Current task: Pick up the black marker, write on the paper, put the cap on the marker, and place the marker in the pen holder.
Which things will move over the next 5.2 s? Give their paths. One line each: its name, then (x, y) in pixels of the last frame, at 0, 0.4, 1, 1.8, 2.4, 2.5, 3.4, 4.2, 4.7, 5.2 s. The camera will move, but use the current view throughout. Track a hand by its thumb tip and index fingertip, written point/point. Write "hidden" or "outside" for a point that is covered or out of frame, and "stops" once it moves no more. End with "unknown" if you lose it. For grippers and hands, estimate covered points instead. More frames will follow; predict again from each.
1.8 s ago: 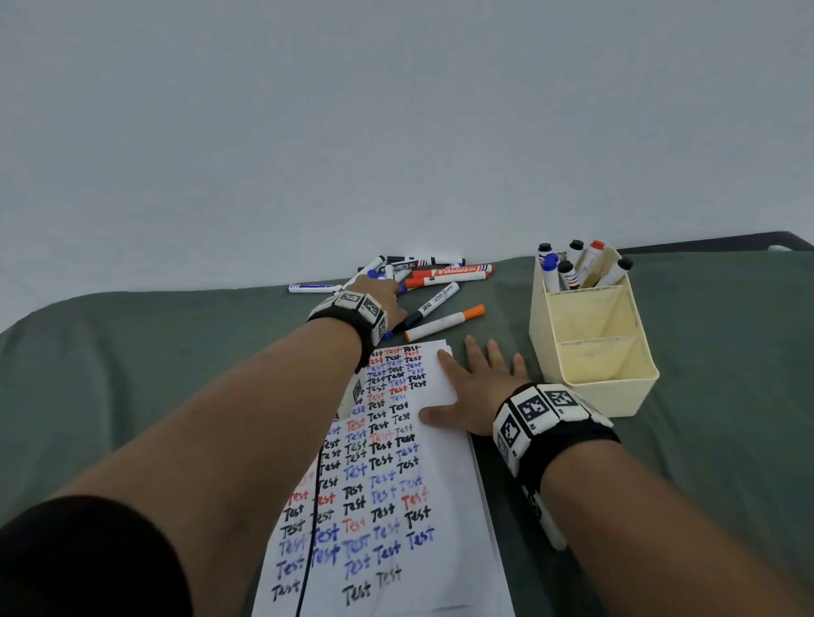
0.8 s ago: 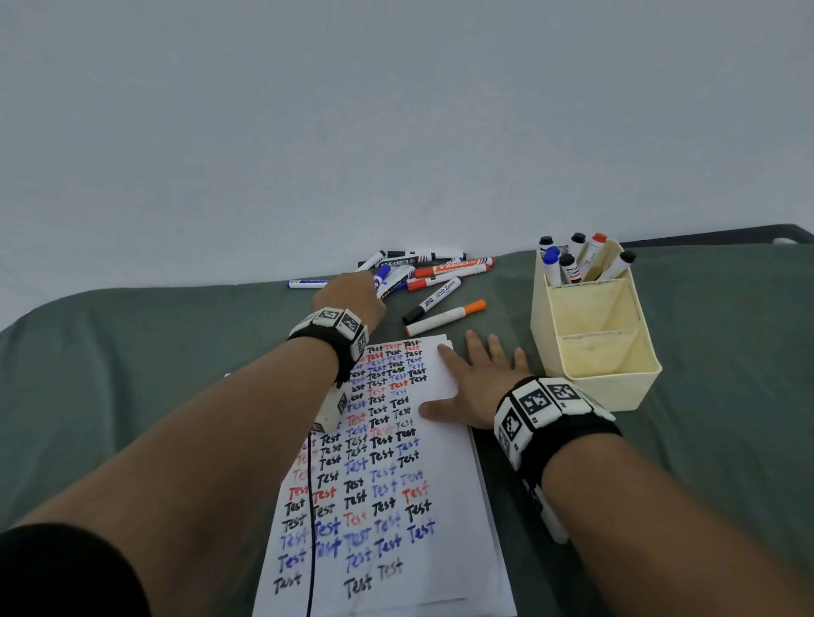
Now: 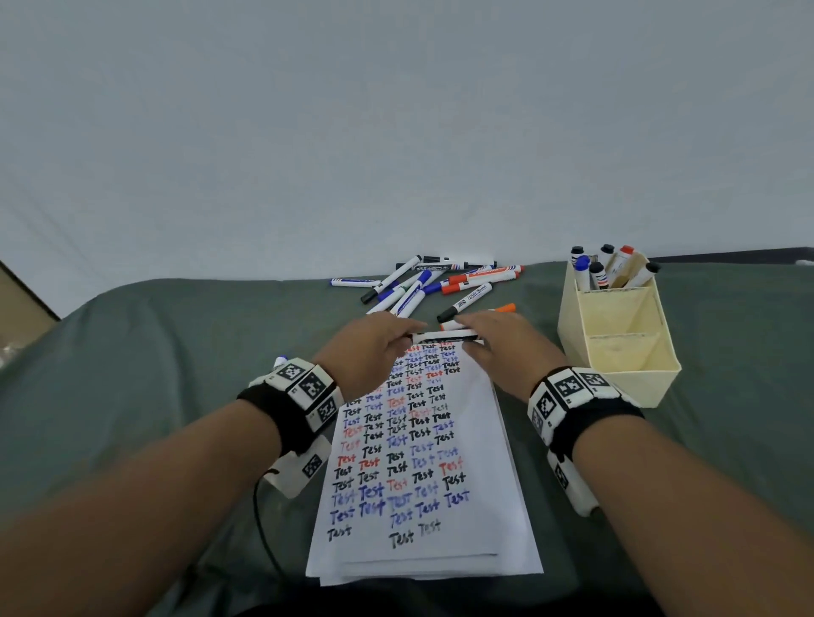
black whiteboard marker: (443, 336) (453, 343) (444, 340) (453, 322) (474, 320) (474, 320) (505, 337) (496, 344) stops
left hand: (404, 335)/(424, 320) (434, 347)/(429, 344) (335, 353)/(342, 330) (350, 370)/(343, 344) (424, 439)/(404, 370) stops
right hand: (463, 342)/(454, 314) (465, 350)/(456, 330) (468, 347)/(460, 324) (469, 337)/(456, 304) (478, 340)/(453, 310) (470, 332)/(455, 308) (470, 346)/(478, 343) (464, 352)/(472, 352) stops

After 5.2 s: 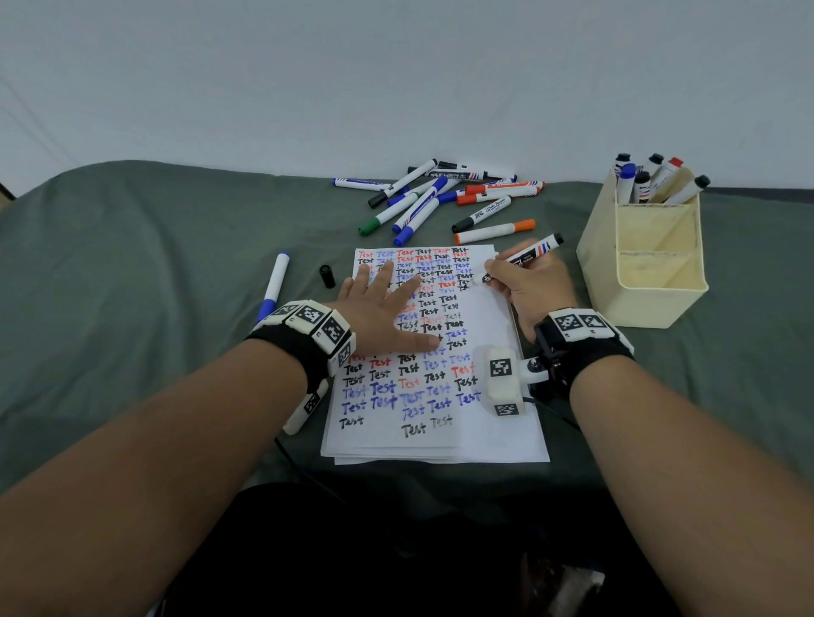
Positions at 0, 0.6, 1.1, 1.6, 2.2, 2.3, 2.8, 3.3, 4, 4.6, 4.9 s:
black whiteboard marker: (523, 258) (528, 258) (529, 256) (531, 256) (540, 253) (537, 254) (519, 259) (497, 259) (474, 271) (467, 275) (465, 277)
black marker cap: (327, 276) (327, 276) (327, 276) (327, 276) (327, 276) (327, 276) (358, 271) (390, 266) (415, 273) stops
left hand: (441, 340)/(417, 276) (440, 341)/(417, 278) (440, 342)/(417, 278) (440, 342)/(417, 277) (437, 324)/(413, 275) (425, 312)/(408, 270) (335, 285)/(345, 266) (381, 267)/(378, 261) (405, 276)/(403, 268) (405, 277)/(407, 275) (402, 278)/(403, 279)
right hand: (486, 263)/(496, 263) (493, 264)/(500, 265) (495, 265)/(504, 264) (498, 265)/(505, 265) (498, 256)/(505, 258) (496, 257)/(505, 259) (502, 252)/(500, 255) (493, 261)/(497, 256) (483, 269)/(482, 265) (480, 272)/(474, 266) (473, 277)/(470, 268)

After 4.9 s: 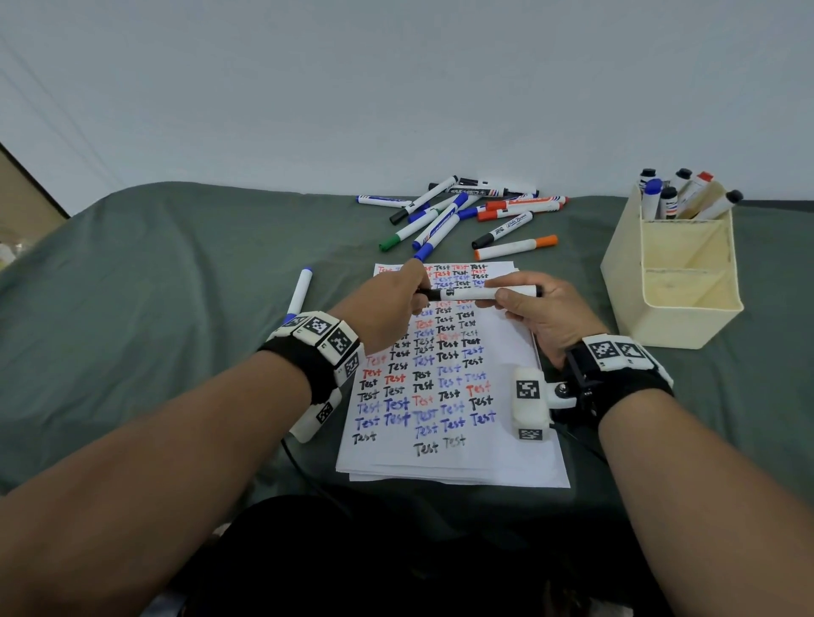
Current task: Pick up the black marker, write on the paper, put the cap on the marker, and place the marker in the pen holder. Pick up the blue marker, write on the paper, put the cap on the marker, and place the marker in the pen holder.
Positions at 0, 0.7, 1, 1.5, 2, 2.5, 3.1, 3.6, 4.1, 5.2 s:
black whiteboard marker: (483, 293) (498, 288) (506, 267) (656, 114) (690, 173) (696, 186) (702, 200) stops
black marker cap: (430, 294) (450, 297) (461, 266) (614, 174) hidden hidden hidden hidden hidden hidden
blue whiteboard marker: (440, 220) (440, 220) (440, 220) (440, 220) (440, 220) (440, 220) (440, 220) (440, 220) (433, 227) (491, 187)
blue marker cap: (460, 200) (460, 200) (460, 200) (460, 200) (460, 200) (460, 200) (460, 200) hidden hidden (440, 224)
left hand: (421, 293)/(422, 294) (452, 338)/(422, 279) (451, 342)/(421, 280) (453, 341)/(423, 280) (453, 340)/(423, 280) (454, 341)/(424, 279) (452, 342)/(424, 279) (451, 344)/(422, 279) (451, 344)/(417, 278) (467, 263)/(433, 202)
right hand: (491, 293)/(488, 284) (513, 278)/(527, 276) (518, 272)/(529, 267) (679, 63)/outside (712, 143)/(701, 116) (632, 155)/(630, 131) (514, 230)/(504, 225) (460, 212)/(451, 203) (443, 224)/(428, 218) (483, 197)/(494, 180)

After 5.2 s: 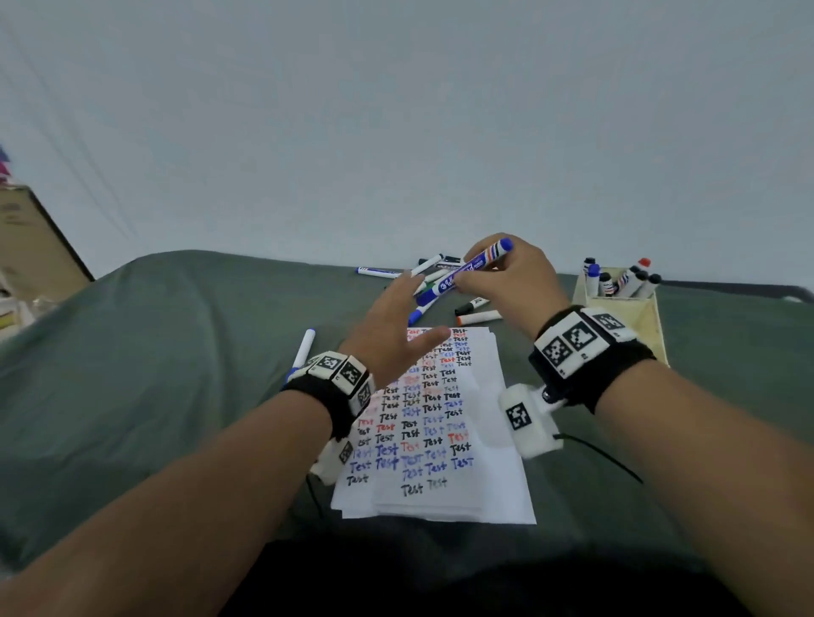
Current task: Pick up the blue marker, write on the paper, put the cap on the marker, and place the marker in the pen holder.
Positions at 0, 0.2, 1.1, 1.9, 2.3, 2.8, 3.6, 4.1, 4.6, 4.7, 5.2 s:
blue whiteboard marker: (464, 271) (482, 264) (522, 285) (499, 311) (507, 324) (506, 333) stops
blue marker cap: (426, 296) (439, 293) (354, 341) hidden hidden (344, 345) stops
left hand: (448, 327)/(421, 278) (453, 293)/(457, 273) (356, 345)/(348, 337) (343, 348)/(351, 333) (386, 336)/(370, 320) (438, 414)/(429, 349) stops
right hand: (459, 278)/(467, 266) (467, 274)/(483, 262) (503, 283)/(513, 283) (489, 306)/(489, 310) (497, 320)/(496, 321) (480, 340)/(485, 335) (476, 344)/(484, 344) stops

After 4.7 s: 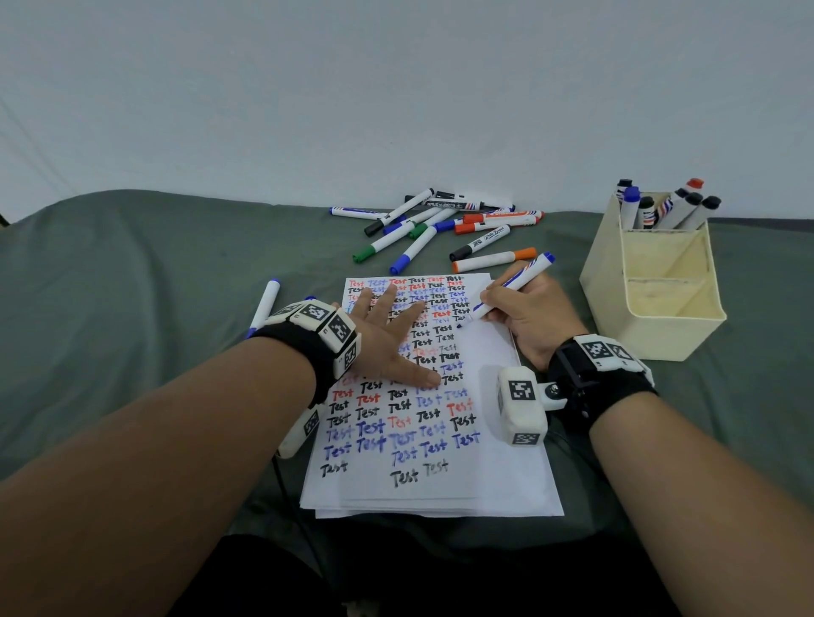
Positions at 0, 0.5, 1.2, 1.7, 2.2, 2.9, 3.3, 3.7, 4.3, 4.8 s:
blue whiteboard marker: (511, 286) (515, 283) (515, 286) (520, 285) (525, 284) (531, 282) (521, 278) (497, 280) (489, 284) (480, 284)
blue marker cap: (310, 298) (310, 298) (310, 298) (310, 298) (310, 298) (310, 298) (310, 298) (326, 293) (349, 286) (427, 282)
left hand: (440, 383)/(421, 304) (441, 382)/(422, 304) (441, 382)/(422, 304) (442, 382)/(422, 304) (442, 383)/(422, 305) (442, 383)/(421, 304) (440, 383)/(422, 305) (423, 323)/(404, 279) (348, 286)/(345, 283) (420, 280)/(421, 278)
right hand: (479, 294)/(493, 293) (485, 293)/(495, 292) (486, 294)/(498, 294) (492, 296)/(503, 293) (493, 293)/(503, 291) (501, 288)/(506, 288) (484, 282)/(490, 279) (491, 281)/(495, 272) (479, 287)/(488, 273) (478, 288)/(485, 276)

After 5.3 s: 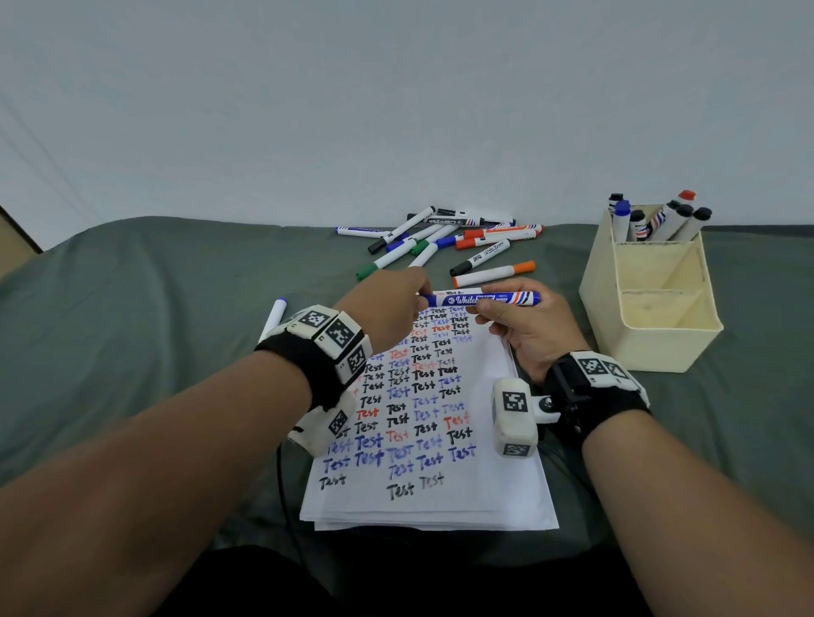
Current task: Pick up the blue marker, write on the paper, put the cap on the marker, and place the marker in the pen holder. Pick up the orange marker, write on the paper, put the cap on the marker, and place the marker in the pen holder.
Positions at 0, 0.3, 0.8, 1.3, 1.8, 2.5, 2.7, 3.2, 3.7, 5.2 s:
blue whiteboard marker: (481, 299) (478, 304) (488, 299) (607, 206) (675, 234) (659, 266) (654, 275) stops
blue marker cap: (429, 300) (427, 310) (441, 315) (573, 269) (643, 293) hidden hidden hidden hidden hidden
white marker with orange cap: (493, 274) (493, 274) (493, 274) (493, 274) (493, 274) (493, 274) (493, 274) (493, 274) (493, 274) (453, 262)
left hand: (417, 295)/(422, 299) (440, 348)/(415, 297) (436, 391)/(408, 314) (436, 389)/(412, 315) (437, 390)/(412, 316) (439, 389)/(411, 315) (440, 391)/(413, 315) (438, 394)/(413, 316) (442, 375)/(414, 317) (426, 265)/(419, 261)
right hand: (473, 306)/(485, 291) (476, 309)/(489, 298) (493, 304)/(521, 271) (607, 196)/(635, 101) (670, 218)/(689, 147) (582, 233)/(599, 192) (502, 280)/(514, 221) (462, 326)/(504, 283) (460, 337)/(499, 290) (459, 314)/(492, 297)

